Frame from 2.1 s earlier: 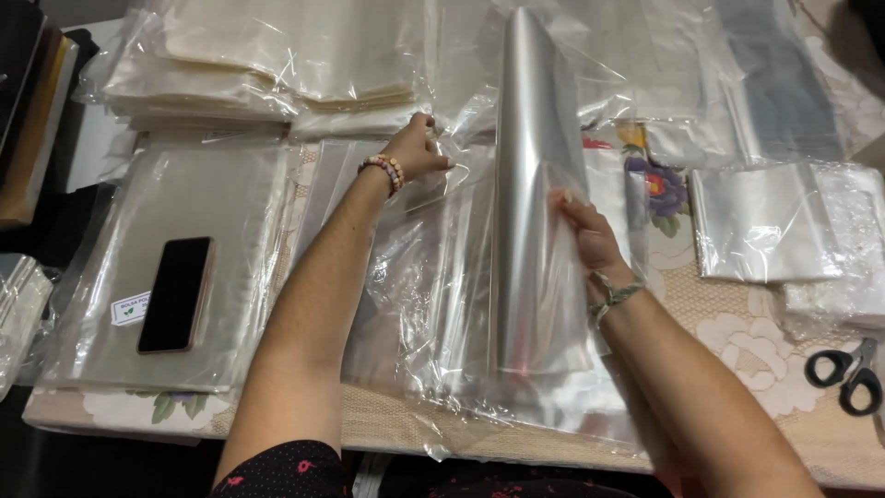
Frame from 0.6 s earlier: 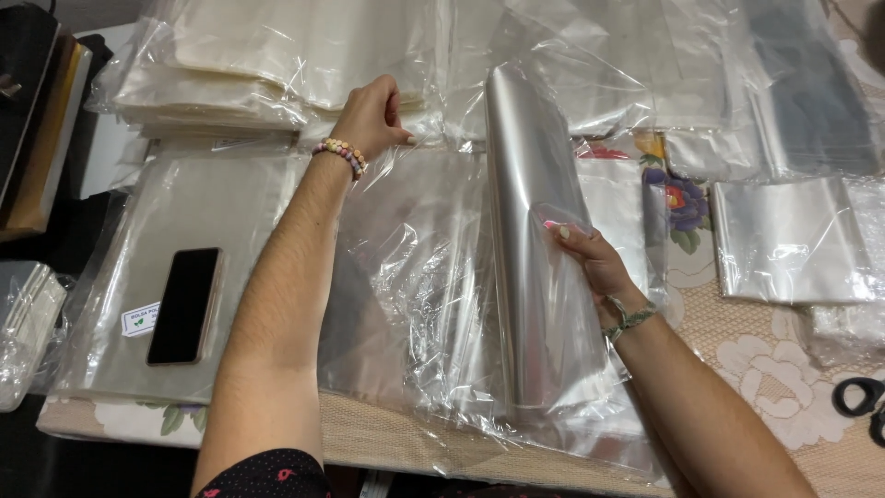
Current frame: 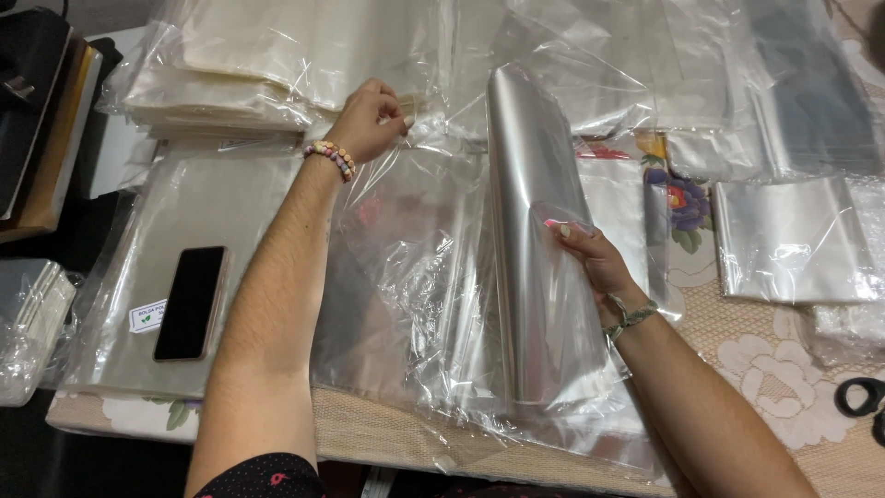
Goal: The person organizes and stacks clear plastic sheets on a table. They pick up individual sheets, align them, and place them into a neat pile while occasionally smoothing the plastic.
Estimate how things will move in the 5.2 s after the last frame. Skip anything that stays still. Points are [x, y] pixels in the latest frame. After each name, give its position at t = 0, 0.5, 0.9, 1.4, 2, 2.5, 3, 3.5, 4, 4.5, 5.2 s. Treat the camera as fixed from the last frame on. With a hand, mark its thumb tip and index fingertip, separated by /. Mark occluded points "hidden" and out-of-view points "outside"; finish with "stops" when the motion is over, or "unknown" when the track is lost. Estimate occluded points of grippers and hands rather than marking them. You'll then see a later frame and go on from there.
folded bundle of silvery clear plastic sheets: [542, 239] [539, 240] [542, 240] [540, 241] [543, 232] [779, 226] [759, 312] [741, 345] [724, 412] [691, 437] [679, 446]
thin transparent plastic bag: [436, 288] [433, 286] [441, 289] [444, 294] [432, 273] [490, 207] [451, 206] [441, 223] [452, 228] [467, 229] [483, 210]
left hand: [409, 121]/[400, 133] [387, 117]/[394, 117] [399, 150]/[398, 144] [422, 157]/[425, 139] [421, 86]/[415, 94] [580, 143]/[536, 189] [531, 374]/[531, 360] [530, 342]/[518, 335] [527, 315]/[550, 315] [537, 346]/[559, 318] [492, 284]/[566, 225]
right hand: [558, 231]/[549, 227] [556, 230]/[547, 225] [555, 233]/[550, 231] [553, 233]/[551, 234] [566, 221]/[551, 216] [831, 209]/[802, 200] [814, 325]/[794, 315] [781, 363]/[754, 342] [776, 447]/[743, 389] [727, 461]/[730, 429] [691, 461]/[671, 448]

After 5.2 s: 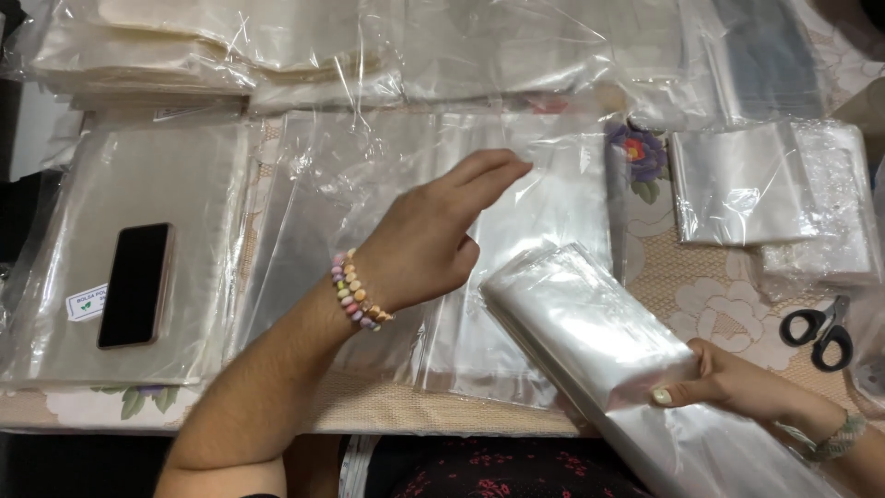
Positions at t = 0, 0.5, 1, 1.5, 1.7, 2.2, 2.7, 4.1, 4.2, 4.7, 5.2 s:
folded bundle of silvery clear plastic sheets: [643, 387] [716, 371] [669, 382] [669, 391] [668, 387] [598, 317] [574, 265] [576, 184] [575, 189] [545, 209] [513, 211]
thin transparent plastic bag: [442, 159] [427, 199] [433, 189] [450, 191] [443, 192] [493, 215] [531, 188] [563, 205] [562, 214] [545, 190] [539, 196]
left hand: [456, 236]/[528, 171] [508, 307]/[548, 273] [508, 304]/[531, 244] [526, 290]/[604, 228] [512, 274]/[585, 216] [550, 332]/[650, 275] [574, 334]/[674, 295] [467, 365]/[455, 365] [453, 355]/[447, 356] [677, 266]/[664, 224] [811, 302]/[772, 278]
right hand: [654, 399]/[636, 390] [769, 421]/[752, 410] [681, 390]/[685, 398] [674, 378]/[693, 349] [675, 379]/[679, 348] [602, 312]/[599, 317] [597, 259]/[621, 243] [609, 237]/[613, 165] [604, 213]/[604, 166] [527, 192]/[534, 176] [503, 207]/[505, 202]

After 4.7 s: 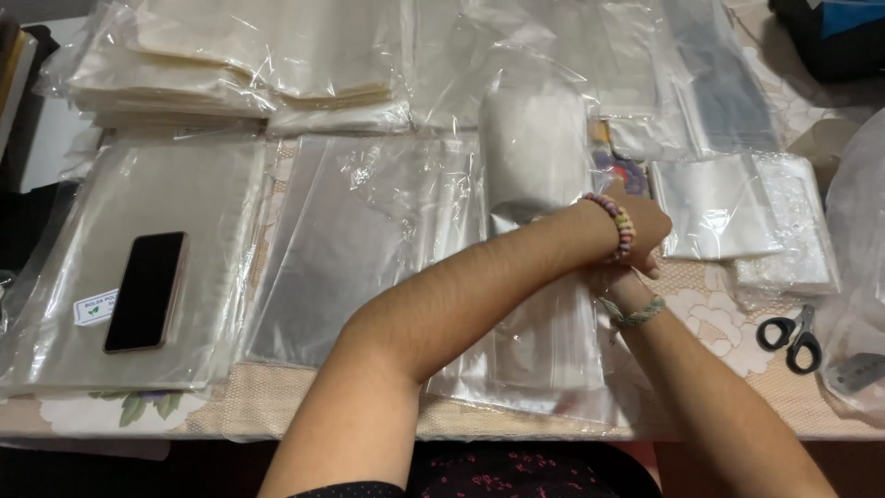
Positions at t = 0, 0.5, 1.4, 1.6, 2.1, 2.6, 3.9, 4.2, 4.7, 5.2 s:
folded bundle of silvery clear plastic sheets: [542, 228] [512, 231] [519, 241] [521, 238] [530, 239] [530, 242] [553, 224] [554, 223] [540, 218] [497, 236]
thin transparent plastic bag: [539, 214] [535, 218] [576, 192] [547, 252] [540, 252] [549, 247] [553, 242] [551, 246] [542, 244] [508, 244]
left hand: [662, 283]/[648, 246] [782, 312]/[747, 291] [635, 374]/[802, 117] [446, 188]/[438, 146] [432, 227]/[405, 190] [630, 406]/[706, 359] [422, 350]/[407, 283] [461, 233]/[422, 213] [453, 226]/[437, 173] [425, 210]/[400, 184]
right hand: [526, 212]/[531, 199] [504, 226]/[505, 223] [488, 214]/[487, 213] [504, 213]/[499, 206] [512, 212]/[509, 206] [522, 224]/[509, 210] [548, 200]/[534, 186] [519, 198]/[547, 187] [500, 198]/[530, 167] [490, 191]/[503, 163]

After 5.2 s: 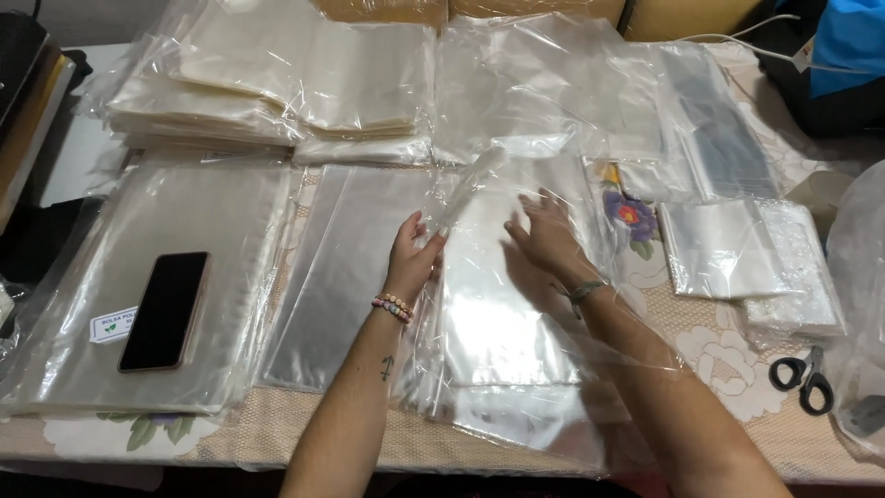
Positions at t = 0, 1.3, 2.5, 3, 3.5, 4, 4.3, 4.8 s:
folded bundle of silvery clear plastic sheets: [512, 266] [530, 262] [536, 264] [531, 268] [532, 270] stops
thin transparent plastic bag: [523, 274] [532, 273] [535, 278] [534, 280] [542, 289] [554, 298] [554, 284] [547, 282]
left hand: [443, 238]/[419, 213] [430, 253]/[429, 224] [428, 245]/[423, 228] [443, 262]/[416, 235] [594, 479]/[601, 442] outside/[597, 446] [534, 453]/[525, 386] [481, 424]/[485, 415]
right hand: [507, 222]/[519, 197] [470, 396]/[436, 333] [518, 398]/[545, 324] [478, 384]/[476, 319] [579, 397]/[563, 332] [599, 414]/[595, 329] [658, 373]/[649, 312] [656, 402]/[612, 334]

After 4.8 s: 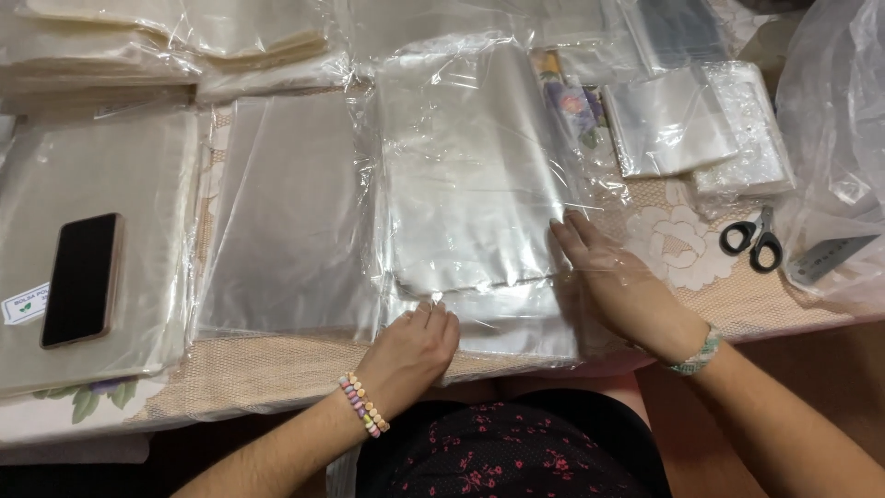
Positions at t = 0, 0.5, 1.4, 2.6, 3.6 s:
left hand: [436, 339]/[439, 330] [482, 332]/[487, 321] [478, 342]/[475, 343] [420, 350]/[422, 324] [464, 303]/[408, 235]
right hand: [602, 285]/[552, 224] [547, 291]/[521, 242] [487, 269]/[468, 240] [395, 285]/[378, 241] [529, 269]/[536, 212]

